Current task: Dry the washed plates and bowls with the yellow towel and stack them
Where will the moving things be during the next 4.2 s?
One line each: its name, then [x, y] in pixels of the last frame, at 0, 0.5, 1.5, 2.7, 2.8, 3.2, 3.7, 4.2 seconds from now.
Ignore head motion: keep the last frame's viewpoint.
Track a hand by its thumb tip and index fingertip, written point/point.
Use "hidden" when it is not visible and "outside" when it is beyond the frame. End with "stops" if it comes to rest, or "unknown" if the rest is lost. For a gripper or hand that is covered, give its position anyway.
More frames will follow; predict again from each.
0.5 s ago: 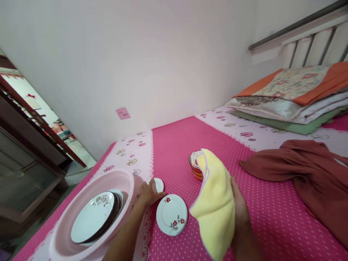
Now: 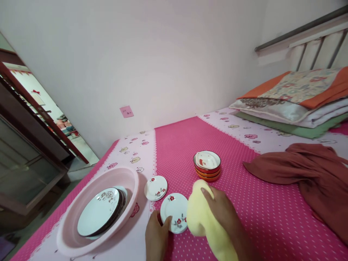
yellow towel: [206, 217] [201, 217] [202, 202] [188, 242] [189, 245] [188, 246] [180, 244] [182, 245]
small white plate with red flowers: [175, 212] [170, 215] [164, 216] hidden hidden [166, 224] [152, 218] [150, 222]
left hand: [168, 215]/[164, 216] [163, 214]/[157, 210] [168, 223]/[160, 210] [171, 224]/[172, 219] [171, 228]/[171, 221] [162, 229]/[160, 219] [153, 216]/[156, 212] [157, 216]/[159, 214]
right hand: [203, 188]/[202, 187] [200, 191]/[201, 182] [206, 180]/[205, 182] [175, 224]/[174, 205] [176, 230]/[174, 212] [176, 224]/[175, 215] [168, 220]/[165, 215] [169, 225]/[163, 219]

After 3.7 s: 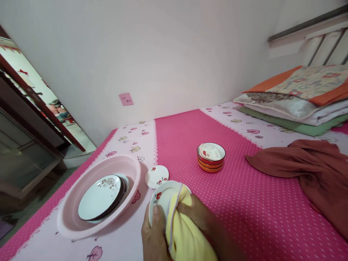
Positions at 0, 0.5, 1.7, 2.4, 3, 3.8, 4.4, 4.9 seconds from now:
yellow towel: [186, 231] [188, 232] [179, 228] [178, 228] [195, 227] [197, 226] [216, 211] [215, 214]
small white plate with red flowers: [165, 205] [165, 210] [159, 211] [157, 211] [170, 215] [170, 197] hidden hidden
left hand: [157, 204]/[159, 200] [163, 204]/[163, 201] [149, 204]/[152, 204] [143, 207]/[151, 214] [156, 206]/[160, 213] [164, 207]/[162, 207] unknown
right hand: [175, 207]/[169, 203] [176, 213]/[168, 206] [170, 211]/[163, 205] [171, 205]/[163, 200] [184, 211]/[173, 206] [185, 198]/[181, 195] [212, 175]/[205, 179] unknown

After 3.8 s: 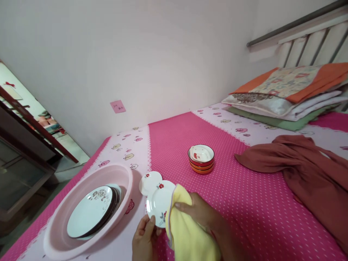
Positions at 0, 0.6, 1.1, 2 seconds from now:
yellow towel: [189, 231] [206, 214] [207, 216] [208, 220]
small white plate with red flowers: [162, 204] hidden hidden [152, 182]
small white plate with red flowers: [175, 198] [175, 198] [175, 198] [177, 205]
right hand: [176, 204]/[173, 201] [200, 178]/[196, 182] unknown

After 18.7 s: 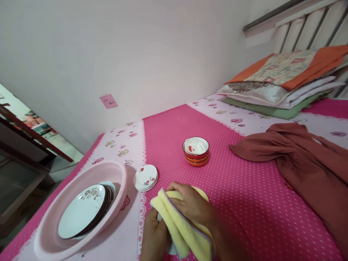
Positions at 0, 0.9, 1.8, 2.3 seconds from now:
yellow towel: [182, 225] [158, 220] [165, 214] [168, 211]
small white plate with red flowers: [166, 231] [139, 206] [128, 209] [151, 188]
left hand: [178, 214]/[179, 209] [132, 203]/[128, 202] [113, 215]/[122, 221] [147, 199]/[147, 204]
right hand: [168, 200]/[165, 197] [158, 187]/[152, 200] unknown

